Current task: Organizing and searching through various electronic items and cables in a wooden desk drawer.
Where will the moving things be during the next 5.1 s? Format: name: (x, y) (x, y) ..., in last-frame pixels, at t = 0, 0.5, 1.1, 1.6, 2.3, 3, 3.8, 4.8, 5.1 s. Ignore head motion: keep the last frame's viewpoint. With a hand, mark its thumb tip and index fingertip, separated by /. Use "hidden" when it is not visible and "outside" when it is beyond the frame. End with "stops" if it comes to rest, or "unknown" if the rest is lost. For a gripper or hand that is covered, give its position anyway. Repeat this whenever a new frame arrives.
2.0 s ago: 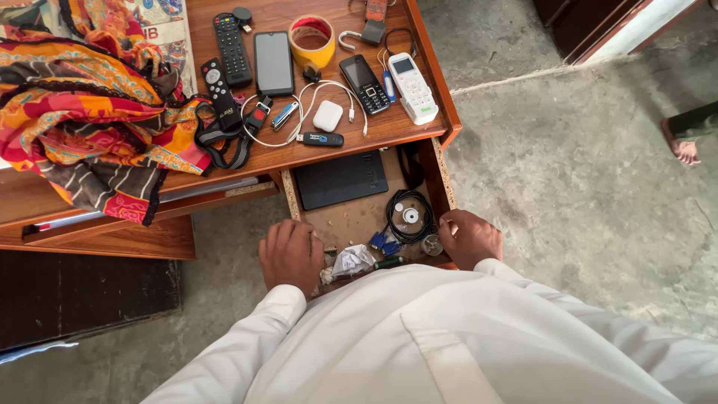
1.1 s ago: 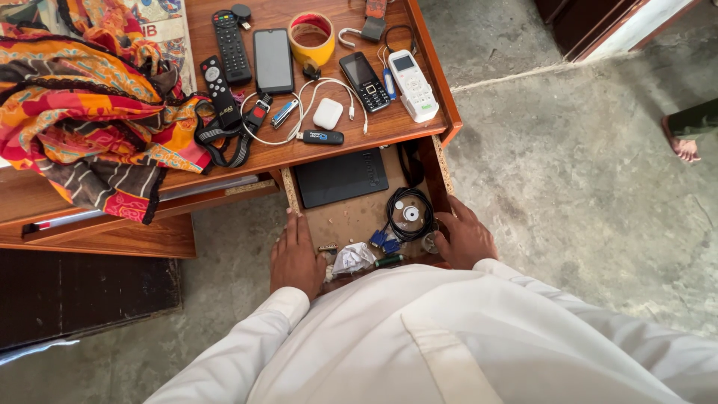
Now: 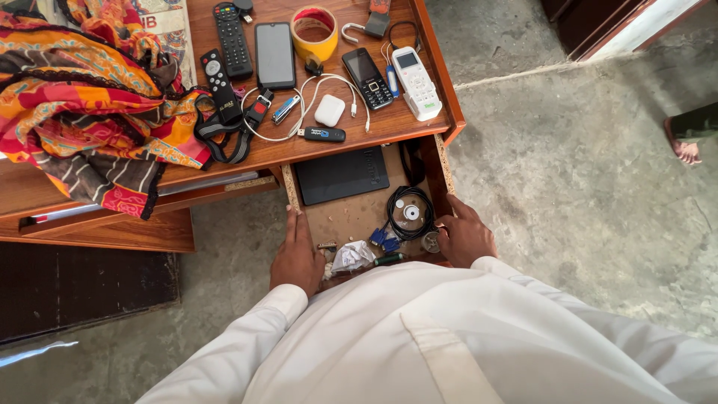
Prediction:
left hand: (319, 254)/(298, 212) (319, 254)/(297, 212) (321, 252)/(299, 210) (321, 254)/(299, 210) (320, 256)/(300, 213) (323, 258)/(301, 217) (325, 253)/(301, 213) (323, 253)/(305, 214) (322, 257)/(310, 222)

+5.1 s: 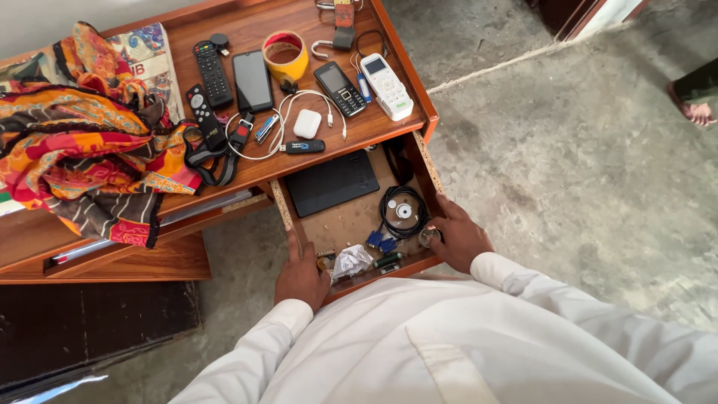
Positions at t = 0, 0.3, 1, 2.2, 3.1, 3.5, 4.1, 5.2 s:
left hand: (324, 275)/(309, 243) (328, 275)/(316, 253) (318, 283)/(318, 256) (310, 284)/(321, 254) stops
right hand: (432, 240)/(431, 230) (431, 238)/(430, 229) (426, 251)/(434, 223) (396, 260)/(416, 252) (390, 264)/(409, 266) (391, 264)/(409, 270) (399, 264)/(409, 265) (402, 257)/(406, 254)

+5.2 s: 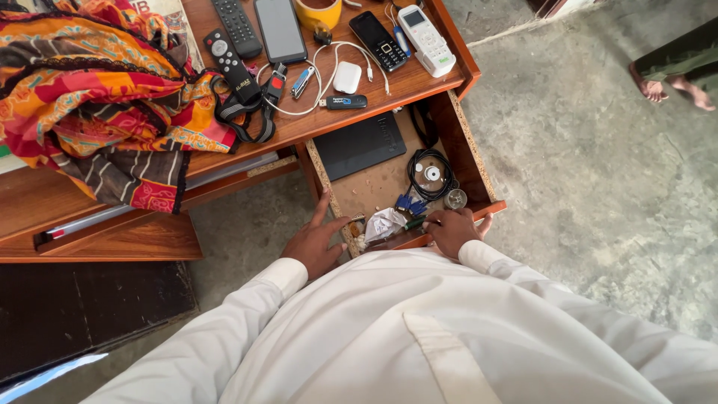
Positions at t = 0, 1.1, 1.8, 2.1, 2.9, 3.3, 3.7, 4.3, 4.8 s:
right hand: (427, 225)/(426, 224) (427, 225)/(427, 225) (421, 226)/(426, 231) (420, 226)/(421, 224) (405, 237)/(428, 222) (405, 235)/(433, 212) (411, 230)/(432, 215) (434, 209)/(430, 196) (426, 240)/(425, 216)

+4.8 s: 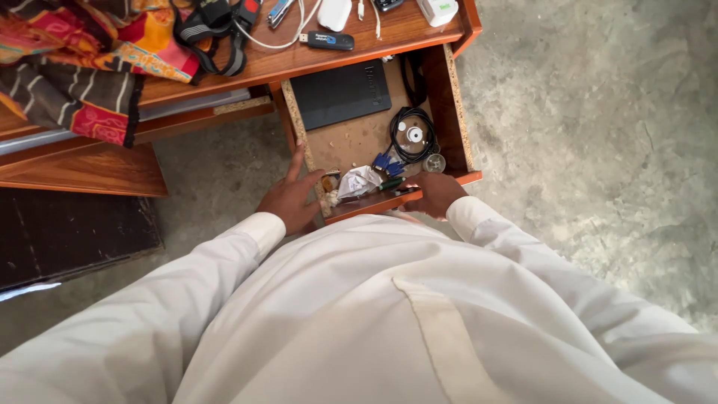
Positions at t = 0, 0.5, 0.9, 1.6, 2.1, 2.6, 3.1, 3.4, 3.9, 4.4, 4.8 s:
white light bulb socket adapter: (414, 135) (414, 135) (414, 135) (414, 135) (414, 135) (412, 143) (407, 133) (431, 101) (489, 53) (475, 44) (469, 47)
left hand: (322, 205)/(325, 173) (328, 204)/(322, 171) (329, 199)/(305, 148) (331, 200)/(306, 150) (330, 201)/(304, 151) (333, 200)/(305, 149) (340, 184)/(310, 149) (393, 133)/(378, 116) (466, 89)/(455, 47) (451, 78)/(446, 36) (448, 80)/(443, 38)
right hand: (401, 210)/(403, 186) (404, 210)/(401, 185) (401, 211)/(395, 186) (395, 169)/(403, 176) (419, 141)/(420, 138) (410, 155)/(403, 144) (408, 131)/(397, 128) (431, 98)/(404, 93) (460, 66)/(424, 47) (454, 49)/(424, 55) (447, 53)/(424, 59)

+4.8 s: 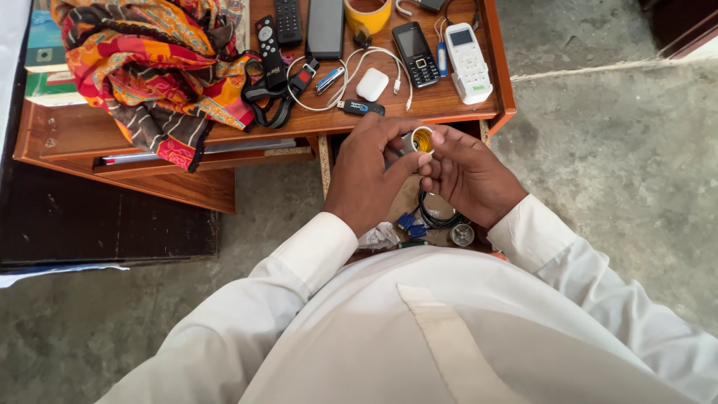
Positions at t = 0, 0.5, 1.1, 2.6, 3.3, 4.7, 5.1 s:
left hand: (425, 160)/(424, 124) (422, 162)/(426, 123) (417, 164)/(414, 143) (393, 133)/(409, 140) (403, 144)/(403, 128) (406, 145)/(408, 136) (401, 145)/(388, 126)
right hand: (440, 132)/(423, 135) (441, 139)/(427, 131) (422, 152)/(415, 143) (411, 158)/(405, 132) (416, 155)/(408, 125) (421, 144)/(411, 138) (419, 143)/(408, 139)

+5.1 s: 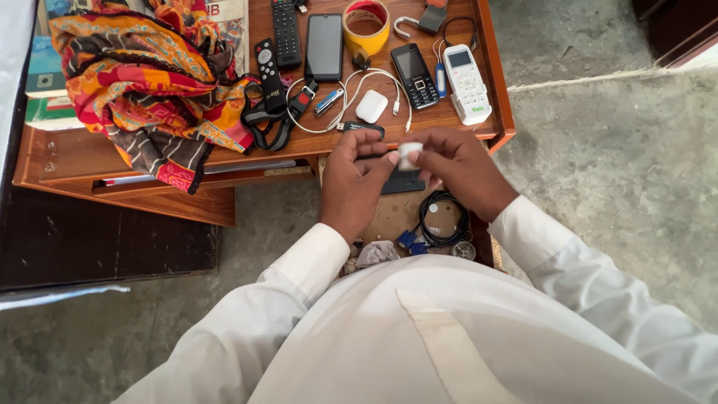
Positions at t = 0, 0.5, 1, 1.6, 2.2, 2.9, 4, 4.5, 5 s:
white light bulb socket adapter: (409, 156) (436, 50) (439, 47) (423, 43) stops
left hand: (395, 157)/(381, 138) (404, 168)/(390, 151) (397, 172)/(383, 156) (401, 171)/(392, 164) (370, 270)/(364, 252) (340, 298)/(347, 267) (346, 302)/(346, 251) stops
right hand: (413, 155)/(402, 150) (431, 51)/(445, 44) (440, 53)/(452, 45) (452, 69)/(455, 85) (458, 261)/(452, 249) (442, 265)/(448, 253) (429, 283)/(439, 262) (429, 284)/(440, 265) (430, 283)/(446, 260)

